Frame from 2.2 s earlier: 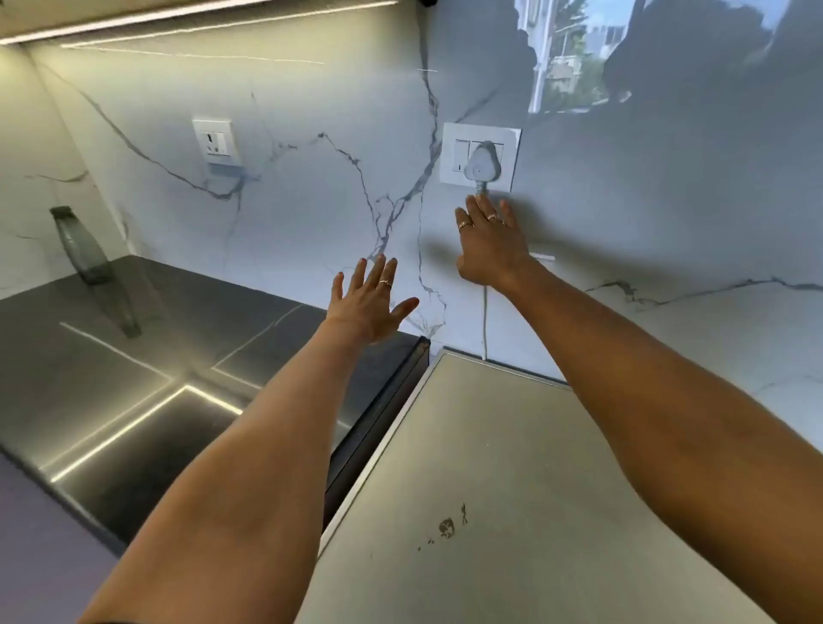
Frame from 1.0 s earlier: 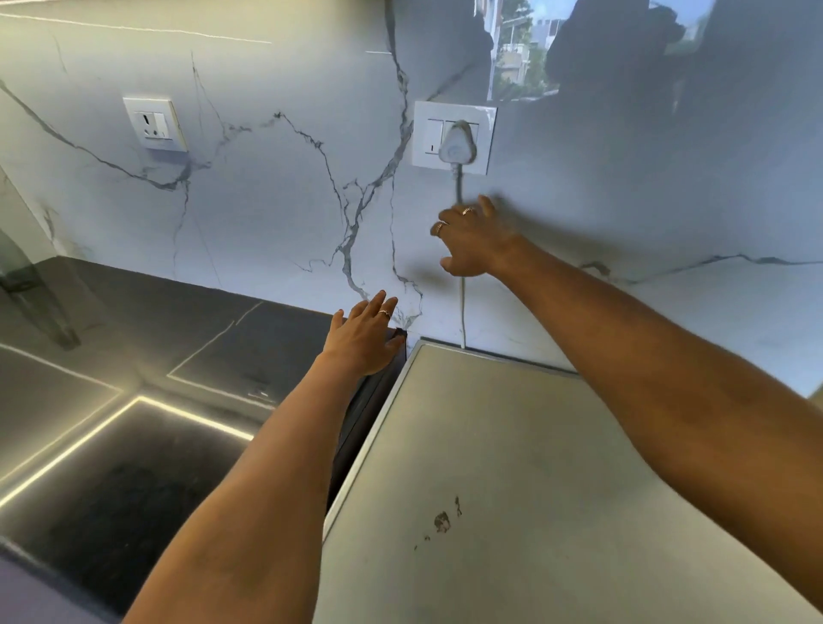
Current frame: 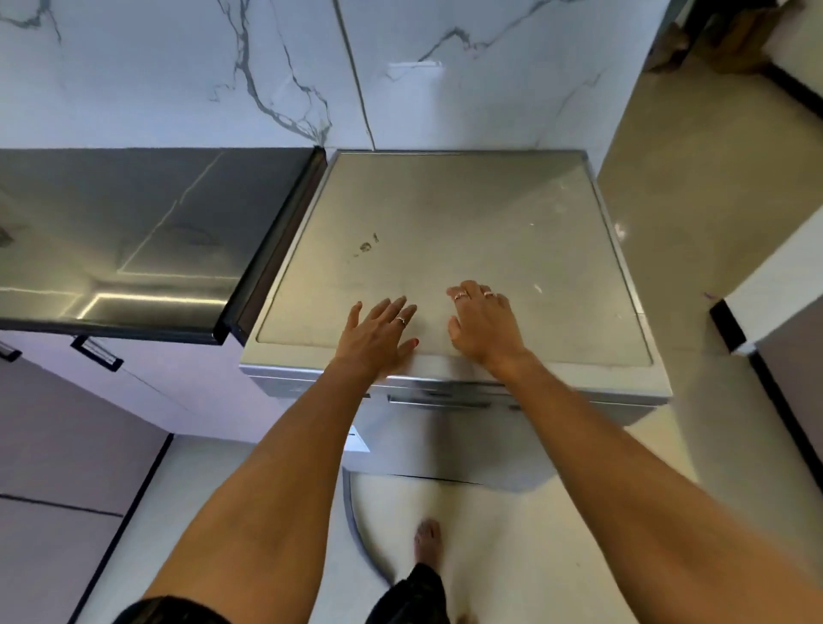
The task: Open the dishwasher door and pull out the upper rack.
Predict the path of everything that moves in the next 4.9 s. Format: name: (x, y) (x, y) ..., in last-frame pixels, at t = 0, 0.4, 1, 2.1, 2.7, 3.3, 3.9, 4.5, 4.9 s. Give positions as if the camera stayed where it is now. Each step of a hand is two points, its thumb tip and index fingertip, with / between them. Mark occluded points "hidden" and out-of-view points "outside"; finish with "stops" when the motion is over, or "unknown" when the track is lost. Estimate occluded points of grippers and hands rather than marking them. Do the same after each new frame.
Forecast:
steel dishwasher door: (450, 435) (450, 435) (429, 433) (435, 454) (436, 538) (428, 602) (431, 619) (427, 608) (426, 601)
left hand: (415, 337)/(413, 302) (408, 381)/(397, 409) (390, 405)/(395, 343) (386, 471)/(411, 413) outside/(400, 544) outside outside outside outside
right hand: (456, 316)/(452, 292) (473, 400)/(485, 408) (481, 387)/(441, 371) (432, 455)/(536, 460) (448, 623)/(476, 565) outside outside outside outside

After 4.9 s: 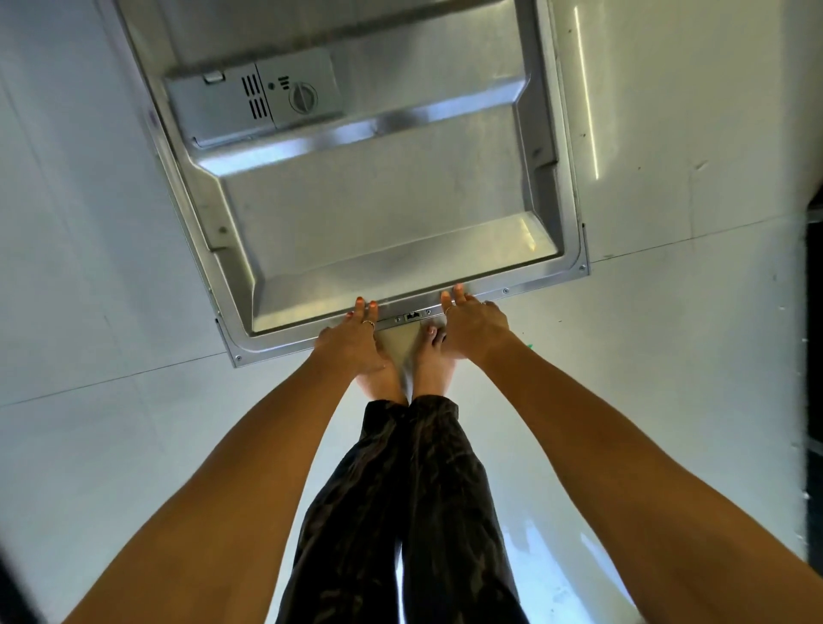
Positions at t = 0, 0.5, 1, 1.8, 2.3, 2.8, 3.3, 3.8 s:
steel dishwasher door: (360, 142) (360, 137) (321, 111) stops
left hand: (382, 359)/(372, 299) (378, 349)/(369, 299) (313, 145)/(277, 47) unknown
right hand: (447, 333)/(446, 282) (441, 329)/(439, 283) (393, 131)/(398, 51) outside unknown

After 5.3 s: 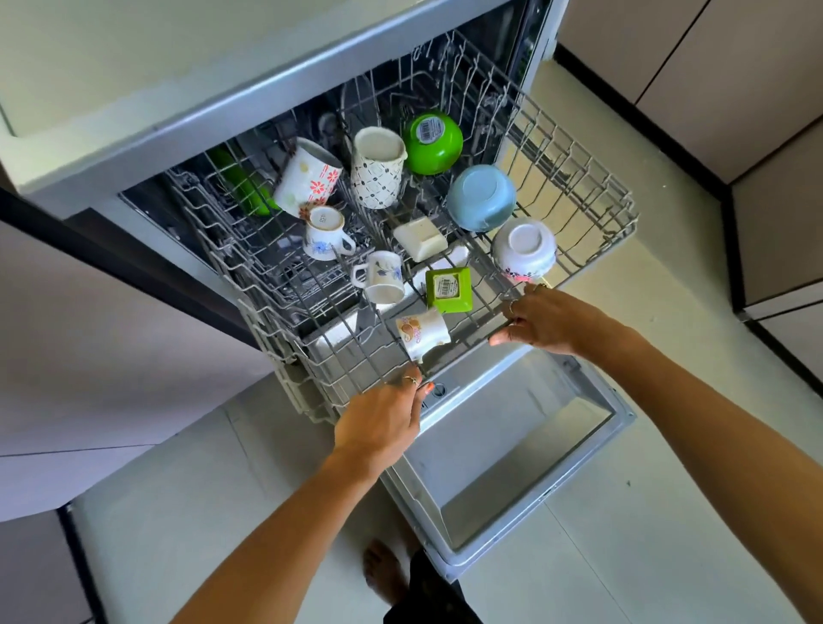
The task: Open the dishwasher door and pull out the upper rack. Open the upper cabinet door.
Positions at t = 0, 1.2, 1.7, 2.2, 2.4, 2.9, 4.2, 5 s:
upper wire dishwasher rack: (401, 232) (417, 244) (424, 243) (443, 264) stops
mauve cabinet door with black handle: (109, 341) (109, 341) (109, 341) (109, 341) (109, 341) (109, 341) (134, 422) (173, 400)
left hand: (425, 381)/(417, 374) (447, 422)/(437, 402) (423, 405)/(418, 400) (121, 413)/(131, 372) outside outside outside (108, 473)/(199, 395)
right hand: (488, 336)/(509, 327) (512, 378)/(532, 368) (487, 367)/(501, 317) (250, 396)/(257, 356) (142, 473)/(151, 420) outside outside (199, 459)/(215, 494)

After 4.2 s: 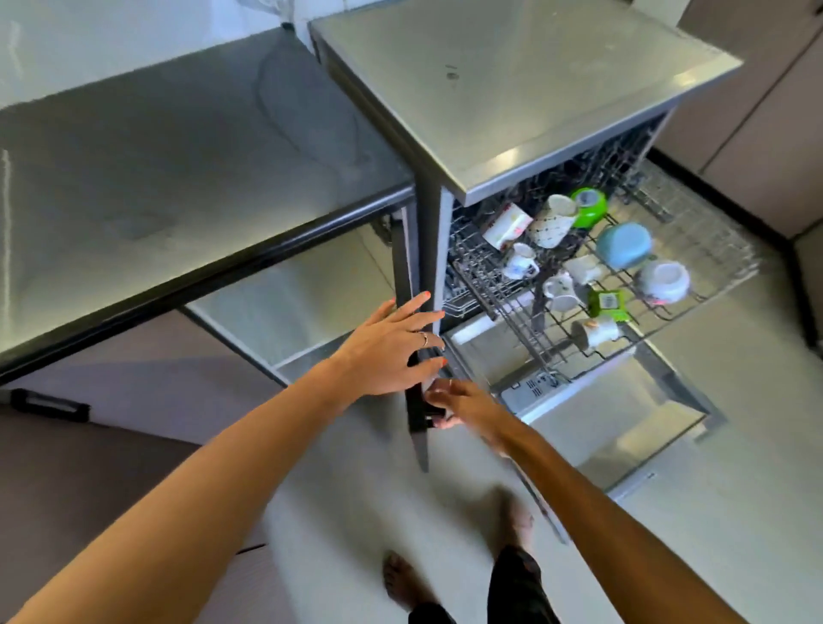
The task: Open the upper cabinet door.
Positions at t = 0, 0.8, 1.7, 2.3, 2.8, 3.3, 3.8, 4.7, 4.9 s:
mauve cabinet door with black handle: (411, 341) (464, 316) (482, 300) (482, 300) (468, 309) (389, 318) (348, 311) (329, 304) (329, 319)
left hand: (443, 358)/(449, 338) (554, 288)/(529, 290) (550, 276)/(520, 278) (561, 285)/(535, 280) (534, 285)/(520, 280) (353, 344)/(350, 281) (292, 342)/(256, 246) (217, 285)/(243, 218) (257, 284)/(253, 202)
right hand: (429, 397)/(420, 405) (519, 327)/(522, 350) (575, 302)/(575, 320) (575, 303)/(570, 316) (537, 356)/(519, 356) (360, 411)/(363, 421) (266, 377)/(266, 376) (298, 308)/(297, 290) (335, 282)/(340, 292)

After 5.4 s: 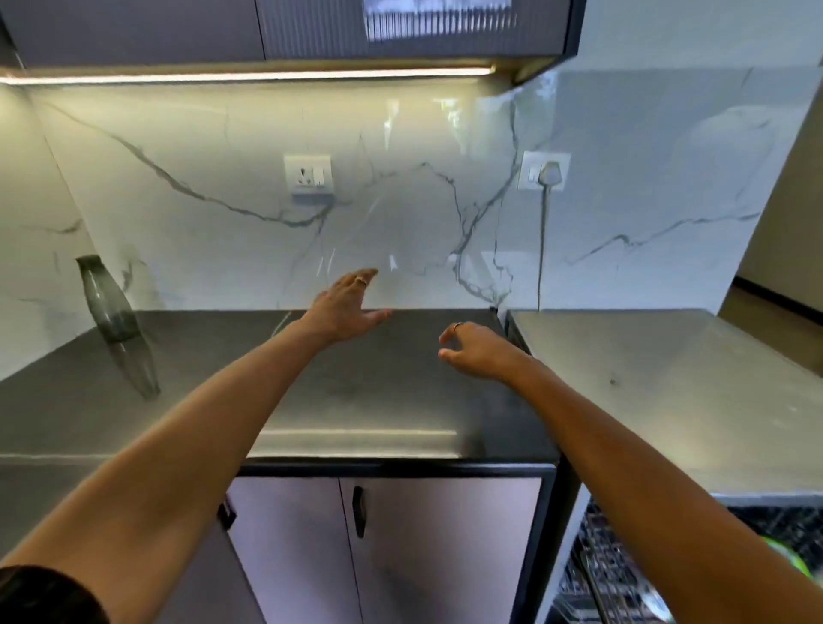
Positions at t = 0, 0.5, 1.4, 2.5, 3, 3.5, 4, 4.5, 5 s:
ribbed cabinet door with paper drawing: (414, 28) (414, 28) outside outside outside outside outside outside outside
left hand: (390, 311)/(373, 264) (362, 81)/(325, 65) (324, 30)/(330, 46) outside outside outside (799, 89)/outside (819, 257)/outside outside
right hand: (439, 351)/(441, 340) (431, 166)/(435, 139) (402, 40)/outside outside outside outside outside outside outside

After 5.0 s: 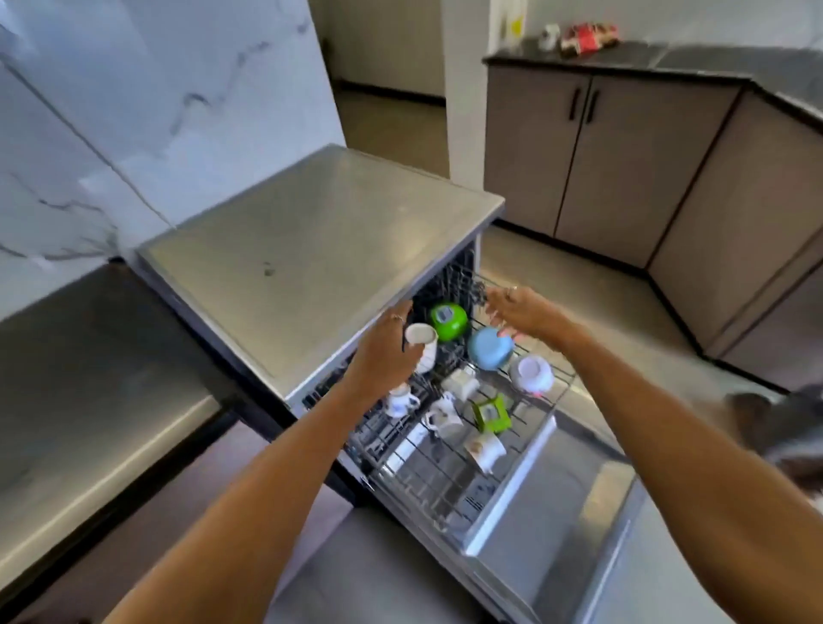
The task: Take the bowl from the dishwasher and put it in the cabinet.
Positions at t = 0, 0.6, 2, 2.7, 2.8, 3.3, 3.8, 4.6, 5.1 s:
light blue bowl: (489, 347) (489, 347) (493, 345) (467, 336) (455, 333) (152, 364) outside hidden hidden
white floral bowl: (531, 374) (531, 374) (523, 360) (518, 343) (514, 337) (261, 332) outside hidden outside
left hand: (420, 344)/(407, 298) (436, 410)/(427, 388) (494, 363)/(503, 328) (468, 372)/(482, 310) (456, 372)/(470, 304) (176, 424)/(148, 311) outside unknown
right hand: (487, 289)/(488, 318) (501, 402)/(506, 416) (517, 384)/(517, 343) (498, 370)/(525, 319) (490, 362)/(523, 311) (264, 375)/(268, 276) outside unknown

